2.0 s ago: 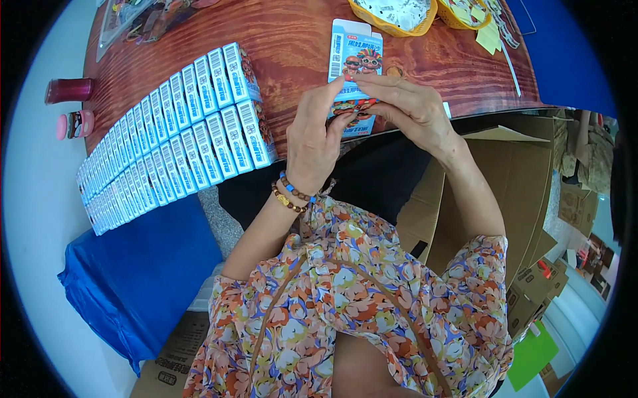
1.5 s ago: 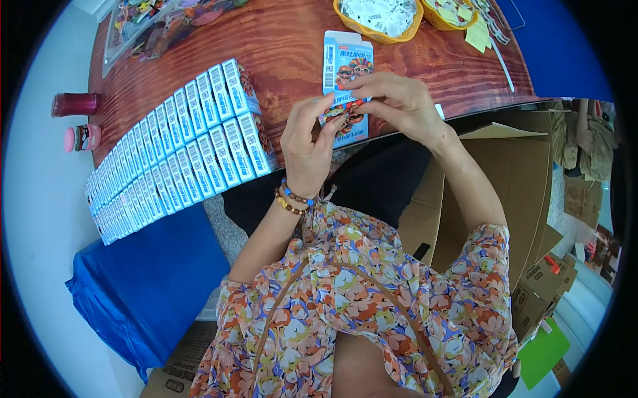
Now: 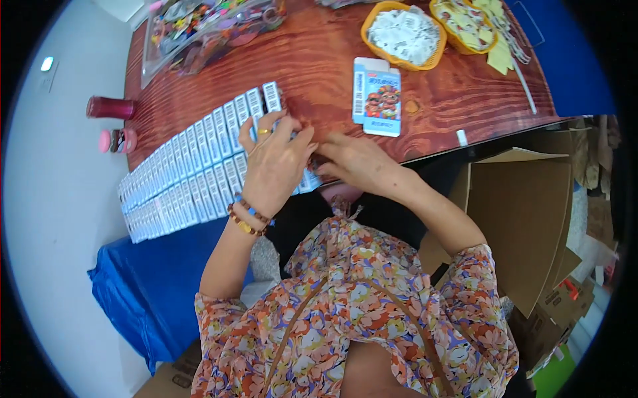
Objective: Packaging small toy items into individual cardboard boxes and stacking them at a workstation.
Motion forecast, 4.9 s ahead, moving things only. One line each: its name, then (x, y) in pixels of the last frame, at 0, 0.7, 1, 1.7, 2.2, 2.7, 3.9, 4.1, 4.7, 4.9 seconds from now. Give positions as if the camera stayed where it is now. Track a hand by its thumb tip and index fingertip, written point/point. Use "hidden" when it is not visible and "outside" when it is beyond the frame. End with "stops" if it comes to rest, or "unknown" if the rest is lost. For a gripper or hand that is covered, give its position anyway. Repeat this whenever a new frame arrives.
light blue printed toy carton: (378, 97) (393, 110) (407, 144) (394, 133) (400, 145) (395, 177) (395, 192) stops
left hand: (310, 148)/(308, 133) (386, 142)/(373, 117) (376, 149)/(377, 133) (402, 162)/(377, 120) (395, 163)/(380, 123) (387, 186)/(379, 142) (388, 195)/(375, 145) (391, 195)/(381, 143) (392, 193)/(391, 151) (391, 199)/(393, 153)
right hand: (328, 172)/(322, 151) (406, 164)/(403, 153) (454, 116)/(455, 105) (421, 133)/(426, 114) (419, 145)/(425, 118) (415, 171)/(414, 154) (416, 170)/(403, 154) (417, 175)/(403, 154) (418, 174)/(408, 148) (424, 176)/(411, 156)

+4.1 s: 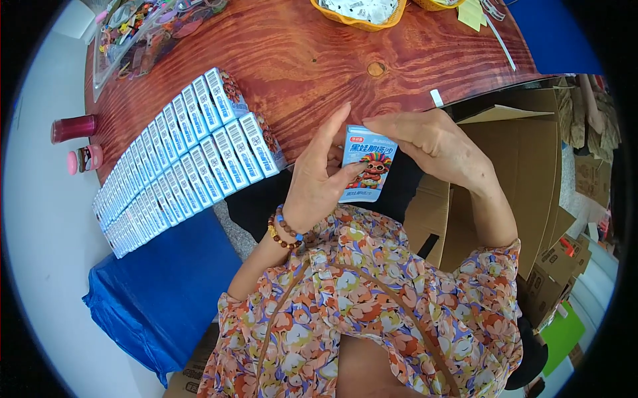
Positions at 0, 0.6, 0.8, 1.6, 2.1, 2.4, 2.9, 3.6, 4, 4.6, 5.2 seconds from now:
light blue printed toy carton: (367, 164) (368, 164) (370, 168) (376, 163) (373, 170) (390, 113) (352, 117) (344, 115) (339, 99) (351, 107) (351, 102)
blue and yellow trading card packet: hidden hidden hidden hidden hidden hidden hidden outside (318, 23) (365, 91) (351, 97)
left hand: (364, 167)/(346, 111) (364, 166)/(357, 119) (364, 171)/(360, 121) (366, 162)/(357, 119) (367, 163)/(360, 131) (364, 142)/(331, 85) (355, 136)/(328, 93) (356, 133)/(318, 89) (354, 117)/(315, 82) (359, 126)/(327, 77) (357, 123)/(319, 79)
right hand: (390, 142)/(370, 120) (391, 141)/(376, 113) (398, 142)/(380, 121) (395, 150)/(382, 123) (391, 149)/(376, 128) (405, 96)/(386, 91) (368, 15)/(362, 17) outside outside (370, 76)/(358, 62) outside

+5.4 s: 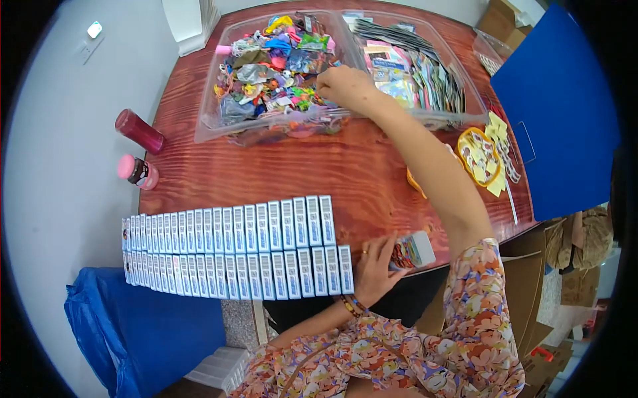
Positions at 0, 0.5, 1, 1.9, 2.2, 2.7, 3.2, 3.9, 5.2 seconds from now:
light blue printed toy carton: (409, 253) (415, 256) (416, 255) (400, 244) (385, 247) (405, 246) (416, 256) stops
small pink toy: hidden hidden (296, 95) (417, 242) hidden hidden hidden hidden hidden
right hand: (322, 93)/(322, 88) (306, 59)/(301, 66) (300, 95)/(307, 95) (427, 243)/(434, 243) (411, 252)/(416, 249) (407, 213)/(411, 210) (280, 98)/(287, 94) (302, 67)/(305, 66) (300, 96)/(309, 93)

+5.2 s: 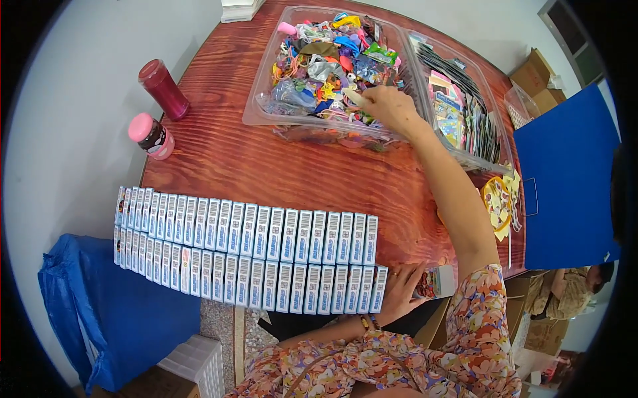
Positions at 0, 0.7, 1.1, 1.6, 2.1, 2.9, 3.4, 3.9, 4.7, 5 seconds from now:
light blue printed toy carton: (433, 284) (420, 274) (417, 279) (421, 278) stops
blue and yellow trading card packet: (435, 283) (424, 271) (424, 272) (424, 275) (420, 274) (421, 276) (422, 275) (423, 274) hidden hidden
flat cream-colored toy: (355, 98) (448, 262) (438, 270) hidden hidden hidden hidden hidden hidden hidden
small white sachet: hidden hidden hidden hidden hidden (460, 202) (476, 197) (483, 197) (439, 270) hidden
left hand: (423, 300)/(425, 261) (418, 285)/(412, 251) (413, 289)/(420, 257) (412, 289)/(418, 258) (408, 291)/(415, 258) (410, 291)/(416, 258) (410, 291)/(417, 257) (416, 291)/(415, 258) unknown
right hand: (361, 105)/(367, 103) (461, 259)/(459, 253) (439, 283)/(441, 278) (477, 213)/(477, 211) (453, 201)/(455, 201) (462, 197)/(461, 199) (477, 191)/(475, 192) (487, 192)/(482, 193) (440, 276)/(440, 264) (449, 272)/(446, 260)

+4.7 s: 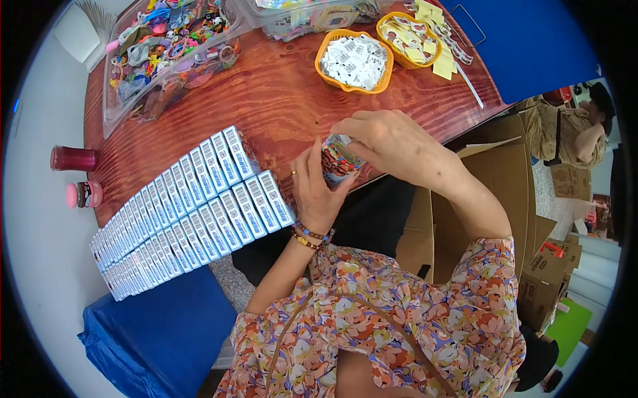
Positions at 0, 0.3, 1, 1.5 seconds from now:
yellow-backed sticker: hidden hidden (402, 37) (376, 93)
right hand: (348, 147)/(342, 133) (358, 136)/(347, 124) (405, 40)/(410, 40) (388, 78)/(386, 82)

